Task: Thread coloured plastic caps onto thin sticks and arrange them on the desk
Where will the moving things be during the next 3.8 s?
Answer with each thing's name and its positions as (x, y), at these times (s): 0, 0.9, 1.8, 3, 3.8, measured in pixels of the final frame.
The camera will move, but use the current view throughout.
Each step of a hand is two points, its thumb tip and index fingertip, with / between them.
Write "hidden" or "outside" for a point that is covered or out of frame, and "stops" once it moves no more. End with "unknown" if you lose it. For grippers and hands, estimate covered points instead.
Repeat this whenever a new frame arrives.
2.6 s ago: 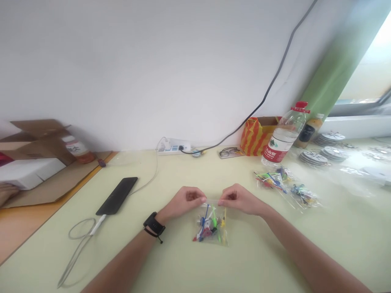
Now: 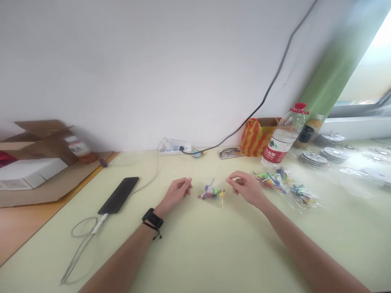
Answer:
clear plastic bag: (212, 193) (244, 165) stops
left hand: (193, 180)/(191, 192) (196, 184)/(194, 195) (199, 191)/(201, 189) (206, 206)/(206, 185) (206, 205)/(206, 186)
right hand: (227, 180)/(229, 184) (240, 173)/(239, 165) (231, 187)/(228, 177) (220, 201)/(217, 183) (220, 201)/(217, 183)

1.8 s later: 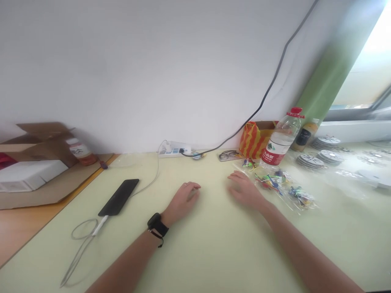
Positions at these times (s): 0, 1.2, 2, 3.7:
left hand: (199, 192)/(201, 190) (206, 207)/(206, 187) stops
right hand: (230, 188)/(228, 178) (220, 202)/(216, 184) (220, 202)/(217, 184) unknown

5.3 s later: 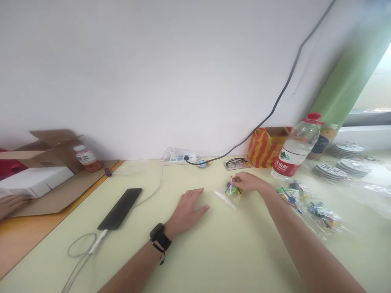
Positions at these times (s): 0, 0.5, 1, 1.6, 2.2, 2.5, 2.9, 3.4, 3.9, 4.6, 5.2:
clear plastic bag: hidden (208, 212) (205, 194) (258, 175) (254, 177) stops
black thin stick: hidden hidden hidden (210, 207) (197, 193) (192, 187) (194, 185) (196, 188) (205, 187) stops
green plastic cap: hidden hidden hidden (204, 207) (204, 207) (204, 207) (204, 207) (204, 207) (204, 207) (199, 192) (197, 197)
green thin stick: hidden hidden hidden (202, 211) (202, 211) (202, 211) (202, 211) (202, 211) (202, 211) (200, 192) (206, 195)
left hand: (206, 206)/(205, 192) (205, 202)/(201, 187) (205, 209)/(207, 198) (204, 202)/(204, 199) (193, 190)/(192, 185) (193, 190)/(191, 183) (196, 193)/(190, 178) (199, 197)/(200, 193) (193, 195)/(191, 196) (197, 197)/(199, 187) (195, 198)/(197, 197)

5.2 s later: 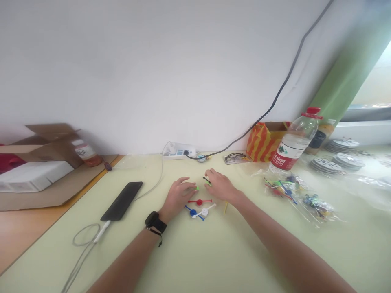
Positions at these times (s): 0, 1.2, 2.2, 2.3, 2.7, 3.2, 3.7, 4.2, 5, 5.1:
red plastic cap: (199, 202) (198, 185) (180, 192) (180, 192) (182, 192) stops
red thin stick: (203, 201) (199, 188) (204, 193) stops
white plastic cap: (205, 212) (205, 212) (205, 200) (203, 191) (202, 186) (197, 186) (193, 194) stops
white thin stick: (208, 208) (208, 208) (200, 203) (200, 192) (203, 188) (200, 191) (203, 191) stops
blue plastic cap: (193, 212) (193, 212) (193, 212) (193, 212) (193, 212) (193, 212) (193, 212) (193, 212) (196, 186) (194, 191)
blue thin stick: (197, 215) (197, 215) (197, 215) (197, 215) (197, 215) (197, 215) (197, 215) (197, 215) (195, 181) (201, 179)
left hand: (195, 191)/(197, 189) (198, 190)/(202, 187) (188, 190)/(189, 182) (186, 189)/(188, 181) (189, 191)/(190, 186) (197, 189)/(200, 188) (195, 195)/(196, 195) (188, 185)/(191, 179) (197, 192)/(198, 191) (196, 195)/(195, 195)
right hand: (207, 187)/(205, 182) (198, 188)/(199, 186) (208, 208)/(208, 206) (208, 201)/(208, 200) (207, 188)/(207, 187) (198, 189)/(199, 186) (204, 185)/(205, 182) (200, 190)/(204, 189) (198, 187)/(197, 186) (203, 185)/(200, 184)

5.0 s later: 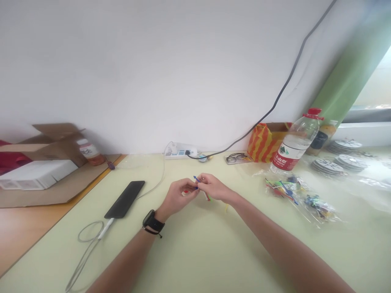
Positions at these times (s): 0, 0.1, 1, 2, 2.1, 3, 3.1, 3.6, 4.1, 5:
clear plastic bag: (278, 188) (278, 188) (278, 188) (278, 188) (278, 188) (278, 188) (278, 188) (278, 188) (278, 188) (215, 199)
black thin stick: (206, 181) (206, 181) (206, 181) (206, 181) (206, 181) (197, 187) stops
green thin stick: (206, 187) (206, 187) (206, 187) (206, 187) (206, 187) (199, 198) (198, 199) (194, 196) stops
red thin stick: (206, 192) (206, 192) (206, 192) (206, 192) (206, 192) (196, 197) (196, 197) (193, 197) stops
blue plastic cap: (197, 185) (196, 190) hidden hidden hidden (186, 197) (186, 197) (184, 195) stops
blue thin stick: (197, 180) (202, 178) (211, 186) (211, 186) (211, 186) (198, 189) stops
yellow plastic cap: hidden hidden (216, 184) (198, 201) (195, 201) hidden hidden hidden (190, 196) (190, 196)
yellow thin stick: (227, 209) (227, 209) (216, 182) (216, 179) (216, 179) hidden hidden hidden hidden (201, 192)
left hand: (199, 191)/(199, 190) (197, 194)/(196, 194) (188, 193)/(187, 188) (199, 204)/(197, 203) (197, 204)/(197, 199) (195, 196)/(199, 181) (195, 195)/(199, 182) (193, 194)/(195, 181) (202, 203)/(203, 184) (204, 171)/(205, 171)
right hand: (199, 186)/(199, 185) (204, 184)/(201, 183) (219, 188)/(215, 185) (215, 183)/(213, 182) (216, 184)/(215, 182) (201, 192)/(197, 190) (200, 192)/(197, 190) (199, 193)/(195, 189) (261, 177)/(259, 175) (226, 191)/(236, 200)

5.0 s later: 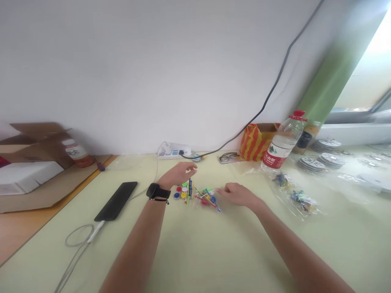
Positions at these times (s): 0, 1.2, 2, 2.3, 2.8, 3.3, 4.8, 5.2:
clear plastic bag: (208, 199) (222, 183) (210, 185) (219, 178) (230, 162) (254, 167) (254, 170) (254, 170)
green plastic cap: hidden (217, 180) (204, 182) (205, 183) (208, 185) (208, 185) (198, 174) hidden
white stick with cap: hidden hidden hidden hidden (216, 181) (216, 181) hidden (204, 172)
left hand: (198, 171)/(198, 171) (189, 181)/(186, 182) (183, 187)/(181, 182) (184, 185)/(184, 178) (198, 194)/(199, 195) (198, 197)/(198, 196) (199, 174)/(200, 174) (207, 175)/(205, 172)
right hand: (218, 190)/(228, 199) (228, 172)/(226, 170) (215, 176)/(215, 174) (222, 168)/(221, 167) (231, 157)/(230, 159) (265, 159)/(269, 156) (224, 192)/(219, 188) (203, 175)/(204, 177)

